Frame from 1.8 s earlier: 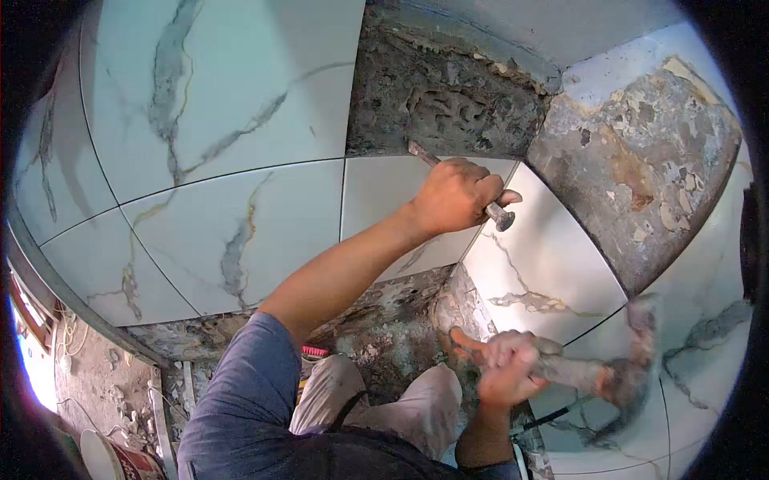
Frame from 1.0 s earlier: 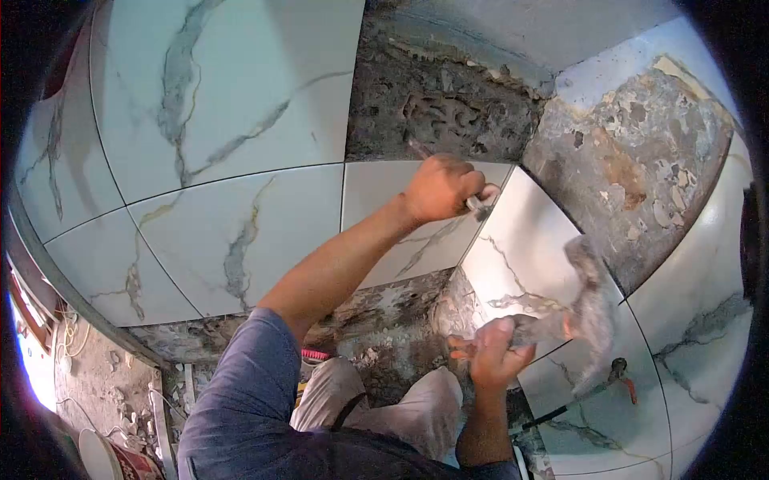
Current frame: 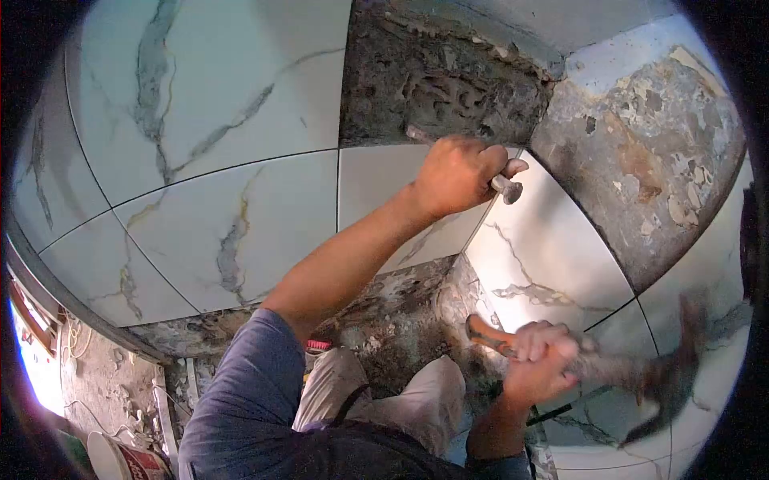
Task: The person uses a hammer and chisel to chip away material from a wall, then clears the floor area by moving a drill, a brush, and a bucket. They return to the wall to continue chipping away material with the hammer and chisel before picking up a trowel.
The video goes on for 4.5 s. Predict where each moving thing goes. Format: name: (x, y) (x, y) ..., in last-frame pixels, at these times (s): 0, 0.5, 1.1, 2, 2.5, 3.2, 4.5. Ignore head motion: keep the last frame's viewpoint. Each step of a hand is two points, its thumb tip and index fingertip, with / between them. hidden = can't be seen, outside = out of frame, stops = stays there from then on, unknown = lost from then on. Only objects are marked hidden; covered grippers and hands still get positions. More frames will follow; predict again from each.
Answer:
claw hammer with worn orange handle: (607, 370) (603, 339) (538, 280) (558, 315) (505, 260) (524, 336) (546, 338)
steel chisel: (464, 163) (464, 165) (458, 154) (466, 164) (457, 148) (446, 184) (462, 127)
left hand: (514, 173)/(488, 170) (514, 177)/(489, 172) (505, 159)/(487, 155) (510, 178)/(486, 174) (502, 162)/(474, 160) (472, 210)/(448, 195) (512, 150)/(482, 137)
right hand: (542, 319)/(528, 328) (561, 323)/(562, 325) (505, 296)/(507, 301) (523, 310)/(517, 315) (484, 283)/(488, 284) (493, 338)/(491, 341) (493, 309)/(492, 289)

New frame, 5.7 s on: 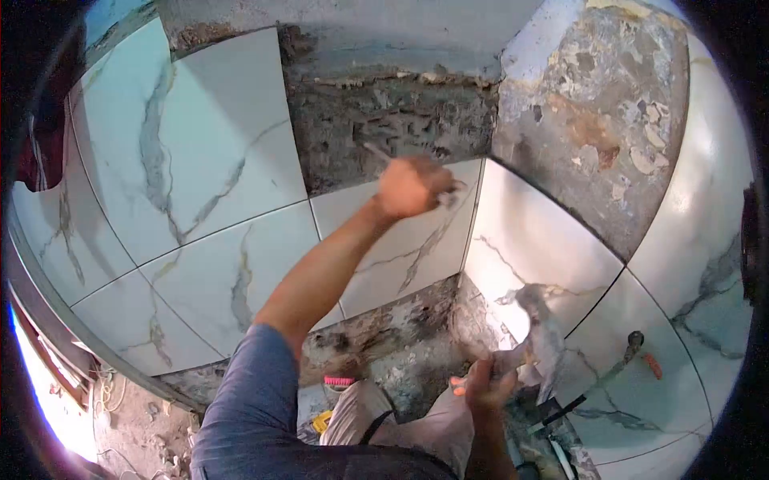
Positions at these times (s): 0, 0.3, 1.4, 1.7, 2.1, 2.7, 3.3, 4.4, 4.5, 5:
claw hammer with worn orange handle: (514, 354) (531, 367) (453, 254) (442, 256) (501, 338) (507, 334) (471, 398) (532, 351) (538, 336) (587, 331)
steel chisel: (408, 174) (430, 193) (388, 161) (387, 158) (405, 196) (404, 170) (414, 228) (481, 183) stops
left hand: (454, 191)/(437, 189) (478, 214)/(453, 209) (431, 155)/(408, 157) (429, 153)/(407, 159) (450, 224)/(426, 218) (445, 203)/(424, 182) (449, 266)/(426, 254) (500, 199)/(500, 193) (501, 197)/(500, 191) (513, 198)/(498, 193)
right hand: (475, 355)/(480, 348) (504, 355)/(502, 361) (432, 277)/(438, 265) (426, 285)/(434, 275) (471, 336)/(472, 340) (469, 359)/(478, 349) (448, 412)/(452, 403) (501, 356)/(505, 352) (505, 340)/(508, 337) (549, 324)/(549, 318)

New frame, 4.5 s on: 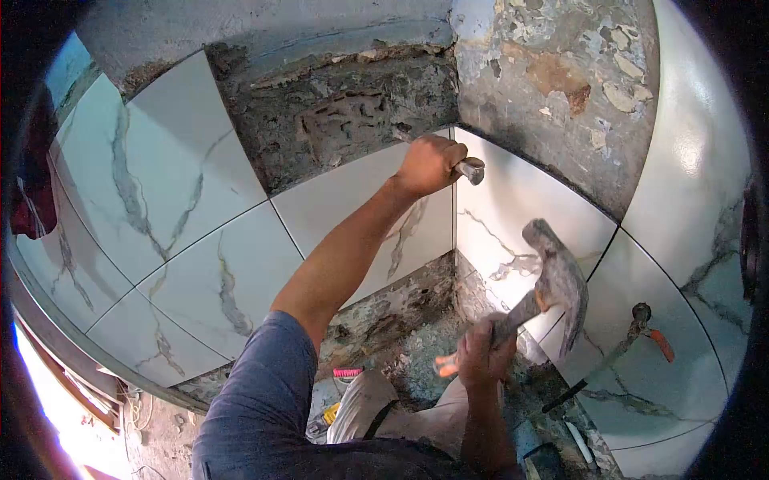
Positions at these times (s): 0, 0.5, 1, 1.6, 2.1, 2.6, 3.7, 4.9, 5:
claw hammer with worn orange handle: (519, 316) (567, 311) (562, 287) (499, 229) (530, 240) (538, 262) (492, 235) (524, 275) (481, 238)
steel chisel: (436, 152) (437, 155) (438, 149) (442, 140) (447, 138) (455, 133) (431, 142) (430, 153) (423, 150)
left hand: (462, 164)/(457, 158) (474, 164)/(455, 160) (474, 156)/(456, 153) (469, 150)/(467, 141) (474, 149)/(471, 139) (482, 141)/(478, 135) (463, 153)/(462, 144) (468, 162)/(450, 158) (465, 161)/(449, 156)
right hand: (480, 323)/(484, 319) (517, 305)/(518, 297) (511, 279)/(504, 286) (468, 247)/(470, 261) (500, 246)/(492, 268) (494, 271)/(495, 284) (469, 262)/(470, 276) (469, 266)/(469, 282) (454, 257)/(455, 273)

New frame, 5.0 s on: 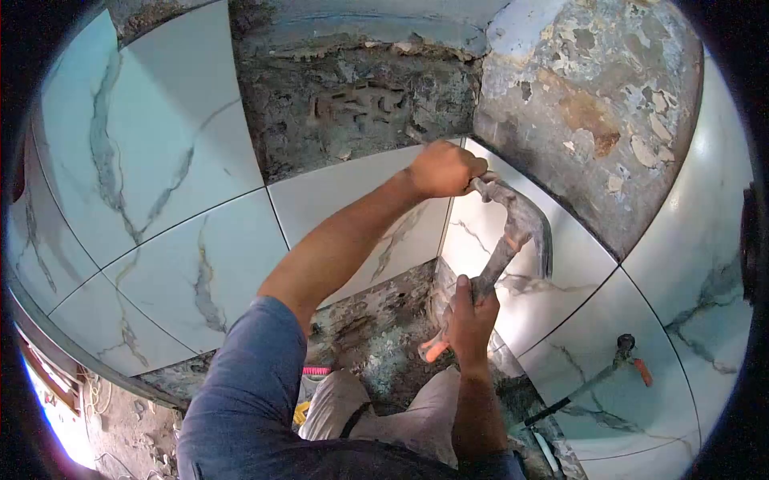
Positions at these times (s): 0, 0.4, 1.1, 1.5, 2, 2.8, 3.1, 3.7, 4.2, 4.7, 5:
claw hammer with worn orange handle: (499, 262) (571, 314) (563, 310) (587, 358) (530, 316) (437, 267) (441, 315) (419, 305) (402, 365) (308, 350) (300, 291)
steel chisel: (447, 161) (455, 159) (452, 150) (449, 147) (435, 173) (401, 156) (389, 157) (375, 166) (362, 155) (322, 164) (324, 163)
left hand: (489, 181)/(473, 172) (494, 174)/(476, 166) (483, 163)/(478, 154) (477, 161)/(480, 152) (465, 208)/(457, 197) (429, 183)/(427, 174) (418, 172)/(403, 162) (402, 176)/(389, 168) (391, 155)/(375, 151) (352, 154)/(351, 153) (355, 151)/(353, 151)
right hand: (469, 278)/(468, 293) (520, 300)/(518, 317) (507, 291)/(494, 303) (519, 292)/(506, 306) (495, 314)/(495, 328) (419, 304)/(427, 311) (404, 297)/(407, 291) (389, 327)/(400, 308) (377, 347)/(385, 337) (354, 322)/(362, 318) (353, 302)/(361, 298)

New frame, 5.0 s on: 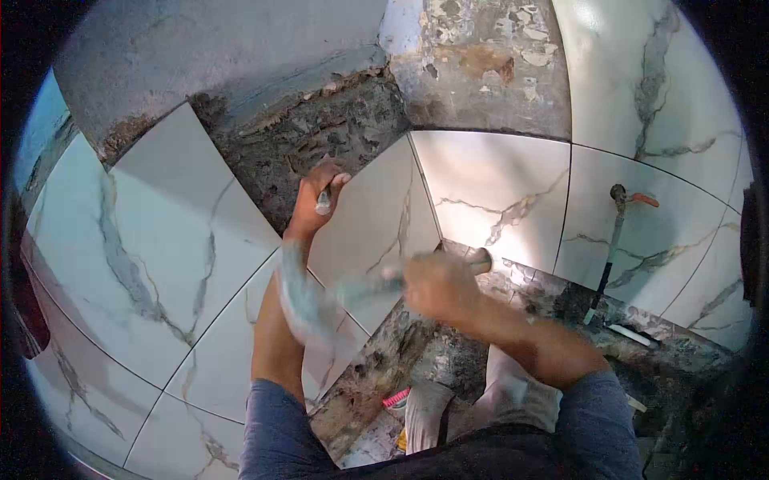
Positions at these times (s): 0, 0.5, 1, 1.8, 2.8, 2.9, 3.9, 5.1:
claw hammer with worn orange handle: (361, 292) (374, 240) (415, 260) (529, 264) (525, 219) (413, 203) (391, 380) (367, 257)
steel chisel: (326, 193) (323, 187) (324, 171) (371, 164) (353, 143) (351, 144) (316, 202) (307, 209)
left hand: (344, 173)/(341, 175) (342, 177)/(339, 175) (346, 165)/(347, 160) (396, 157)/(380, 159) (372, 135)/(361, 136) (370, 143)/(359, 142) (339, 183)/(330, 184) (325, 205)/(323, 201)
right hand: (404, 275)/(408, 268) (405, 256)/(404, 242) (434, 279)/(438, 263) (481, 279)/(486, 277) (444, 227)/(445, 238) (423, 225)/(425, 234) (411, 318)/(396, 310) (406, 265)/(408, 260)

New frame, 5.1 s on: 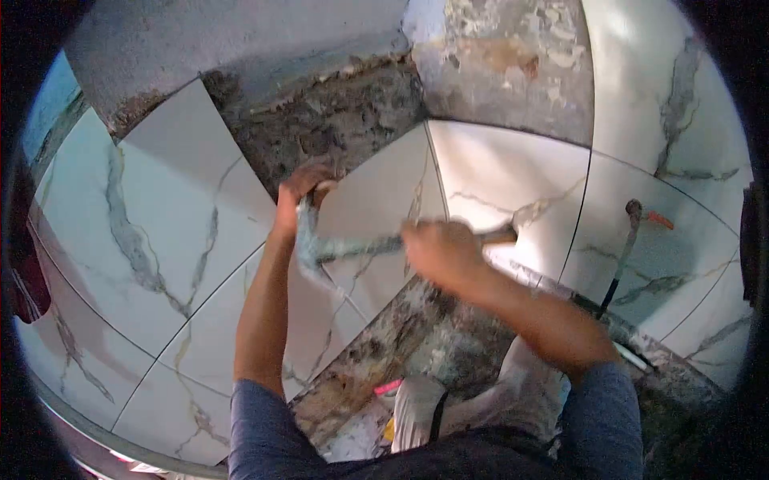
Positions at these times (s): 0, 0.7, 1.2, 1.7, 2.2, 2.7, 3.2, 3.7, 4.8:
claw hammer with worn orange handle: (367, 246) (367, 261) (394, 252) (415, 216) (385, 244) (459, 216) (491, 228) (506, 258) (536, 262)
steel chisel: (312, 192) (305, 196) (308, 179) (310, 175) (304, 170) (329, 168) (376, 163) (383, 183) (390, 183)
left hand: (331, 189)/(329, 184) (323, 191)/(323, 186) (315, 170)/(316, 165) (305, 171)/(303, 167) (295, 169)/(300, 172) (342, 172)/(342, 164) (390, 165)/(394, 152) (423, 188)/(414, 182) (428, 181)/(410, 179)
right hand: (406, 258)/(409, 254) (399, 252)/(404, 244) (411, 264)/(411, 247) (395, 235)/(394, 237) (385, 269)/(378, 251) (438, 241)/(444, 242) (465, 243)/(473, 246) (480, 272)/(486, 267) (503, 268)/(511, 263)

